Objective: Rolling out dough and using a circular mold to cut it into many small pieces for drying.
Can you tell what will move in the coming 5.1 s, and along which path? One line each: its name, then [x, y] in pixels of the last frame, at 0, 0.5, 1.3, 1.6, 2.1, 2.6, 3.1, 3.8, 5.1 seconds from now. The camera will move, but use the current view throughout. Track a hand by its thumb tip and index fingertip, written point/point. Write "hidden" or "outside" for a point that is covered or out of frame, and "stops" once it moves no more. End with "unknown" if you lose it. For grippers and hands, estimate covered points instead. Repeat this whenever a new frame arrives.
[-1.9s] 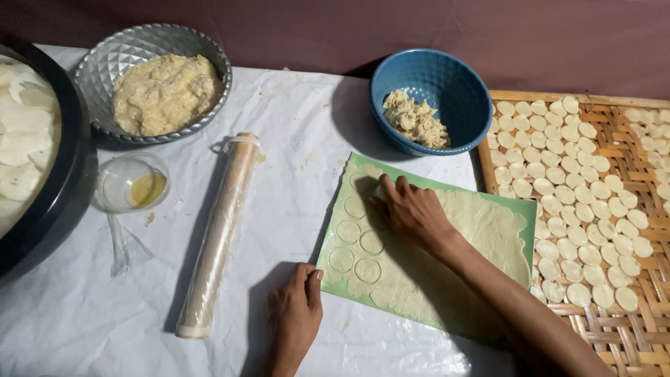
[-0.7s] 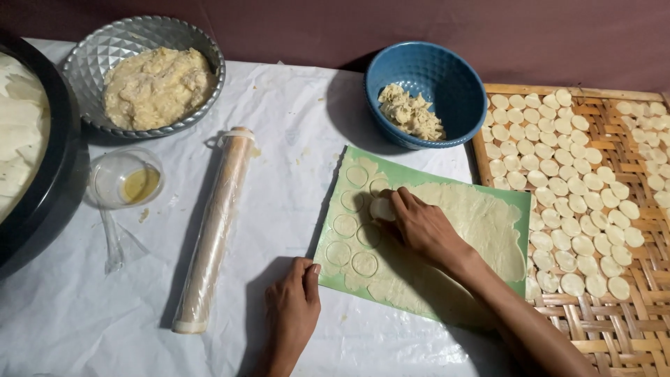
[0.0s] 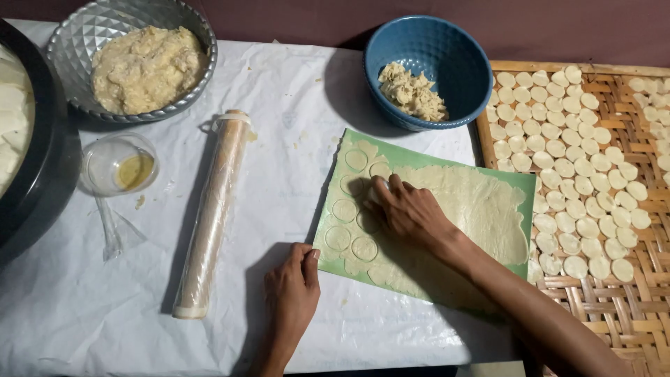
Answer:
small round white cutter mold: [378, 193] [389, 260] [407, 235] [390, 232] [392, 227] [405, 209] [404, 205] [410, 180] [411, 204]
left hand: [314, 255]/[310, 257] [316, 252]/[311, 253] [322, 265]/[313, 280] [322, 266]/[313, 281] [321, 266]/[322, 277] [321, 266]/[319, 280] [320, 266]/[319, 276] [321, 266]/[320, 278] [317, 255]/[321, 258]
right hand: [368, 203]/[380, 188] [391, 268]/[391, 240] [403, 245]/[413, 219] [384, 245]/[393, 218] [389, 235]/[395, 219] [402, 220]/[406, 196] [392, 216]/[403, 199] [399, 183]/[417, 172] [409, 216]/[419, 197]

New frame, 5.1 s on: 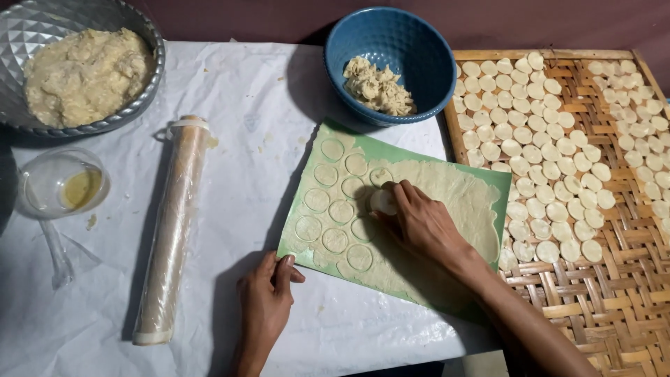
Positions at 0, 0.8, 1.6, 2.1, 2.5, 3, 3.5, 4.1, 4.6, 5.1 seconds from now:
small round white cutter mold: [383, 202] [378, 202] [376, 253] [375, 253] [403, 237] [384, 234] [386, 228] [408, 211] [400, 211] [401, 212]
left hand: [289, 261]/[294, 264] [294, 261]/[298, 272] [277, 221]/[289, 233] [305, 148]/[293, 172] [314, 145]/[317, 153] [314, 144]/[311, 169] [312, 146]/[315, 163] [311, 147]/[318, 156] [312, 148]/[318, 156] [323, 114]/[328, 115]
right hand: [382, 215]/[390, 194] [368, 209]/[382, 203] [378, 260]/[380, 238] [368, 262]/[378, 241] [401, 247]/[406, 223] [392, 237]/[388, 225] [395, 239]/[387, 218] [425, 220]/[421, 208] [410, 221]/[412, 215] [401, 226]/[407, 206]

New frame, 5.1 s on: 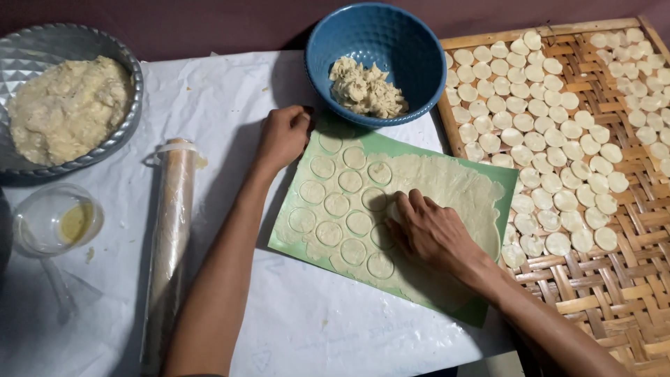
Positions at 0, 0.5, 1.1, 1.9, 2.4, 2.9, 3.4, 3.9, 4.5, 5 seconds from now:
small round white cutter mold: [396, 210] [393, 213] [395, 213] [396, 196] [403, 191] [416, 172] [412, 172] [407, 175] [394, 231] [386, 242]
green sheet with rolled-out dough: [393, 215] [391, 216] [391, 218] [387, 226] [391, 226] [387, 227] [387, 226] [387, 228] [351, 186] [352, 189]
left hand: [305, 118]/[312, 118] [313, 114]/[307, 122] [312, 118]/[309, 125] [314, 116]/[310, 127] [316, 116]/[310, 127] [315, 116]/[309, 127] [314, 119]/[310, 129] [311, 118]/[310, 126] [255, 106]/[260, 112] [255, 110]/[259, 116]
right hand: [396, 225]/[402, 203] [401, 228]/[401, 204] [407, 223]/[399, 204] [406, 200]/[404, 187] [404, 205]/[397, 182] [429, 179]/[427, 170] [413, 187]/[408, 163] [397, 186]/[402, 166] [398, 244]/[406, 225] [398, 249]/[390, 223]

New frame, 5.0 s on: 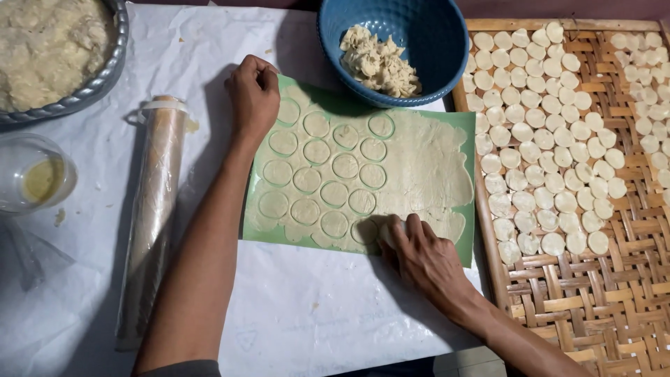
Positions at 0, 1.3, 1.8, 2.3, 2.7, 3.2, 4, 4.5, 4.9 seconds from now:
small round white cutter mold: [389, 232] [388, 202] [390, 200] [410, 177] [402, 178] [401, 173] [407, 149] stops
left hand: [267, 74]/[270, 81] [270, 73]/[273, 80] [274, 73]/[275, 79] [272, 69]/[276, 76] [277, 69]/[281, 74] stops
right hand: [400, 241]/[396, 213] [401, 204]/[396, 196] [404, 210]/[389, 195] [422, 191]/[427, 178] [417, 183]/[414, 175] [415, 182]/[407, 165] [422, 158]/[418, 149] [404, 155]/[410, 146] [415, 156]/[407, 145]

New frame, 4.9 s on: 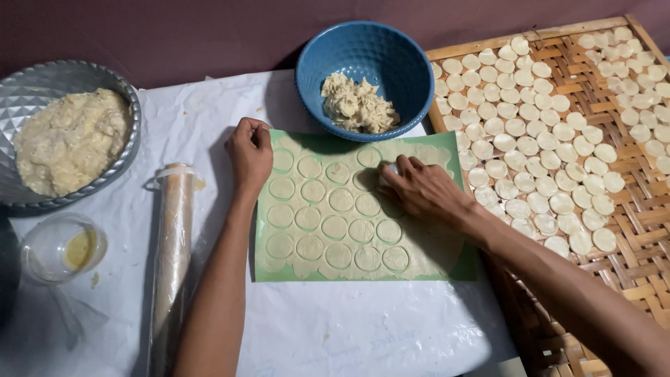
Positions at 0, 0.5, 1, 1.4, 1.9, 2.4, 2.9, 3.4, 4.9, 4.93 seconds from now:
small round white cutter mold: [388, 173] [387, 177] [405, 162] [396, 165] [394, 170] [438, 169] [414, 243] [393, 265] [392, 232] [392, 231]
green sheet with rolled-out dough: [362, 207] [359, 210] [362, 216] [362, 219] [357, 222] [358, 217] [337, 203] [338, 206] stops
left hand: [261, 131]/[266, 134] [261, 132]/[265, 136] [266, 132]/[271, 137] [266, 134]/[273, 139] [267, 135]/[273, 139] [267, 129]/[274, 131] [256, 172]/[227, 149] [263, 201]/[237, 196] [236, 200]/[239, 204] [236, 200]/[239, 204]
right hand: [398, 181]/[390, 173] [398, 185]/[380, 168] [409, 177]/[416, 157] [406, 172]/[402, 159] [407, 176]/[395, 166] [427, 171]/[434, 152] [414, 256]/[415, 228] [403, 266]/[404, 261] [402, 245]/[402, 226] [400, 246]/[400, 225]

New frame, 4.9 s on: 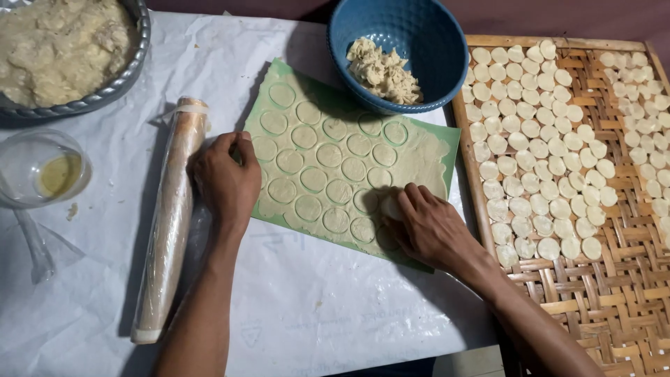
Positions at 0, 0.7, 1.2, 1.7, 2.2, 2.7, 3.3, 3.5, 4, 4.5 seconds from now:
small round white cutter mold: [393, 205] [392, 204] [410, 187] [403, 181] [404, 182] [411, 177] [405, 161] [408, 162] [407, 161] [429, 141]
right hand: [398, 221]/[402, 201] [396, 213]/[389, 200] [408, 197]/[415, 177] [412, 194]/[413, 178] [412, 189]/[407, 174] [411, 183]/[416, 168] [416, 169]/[413, 152] [409, 173]/[406, 157] [410, 171]/[407, 154] [427, 154]/[438, 135]

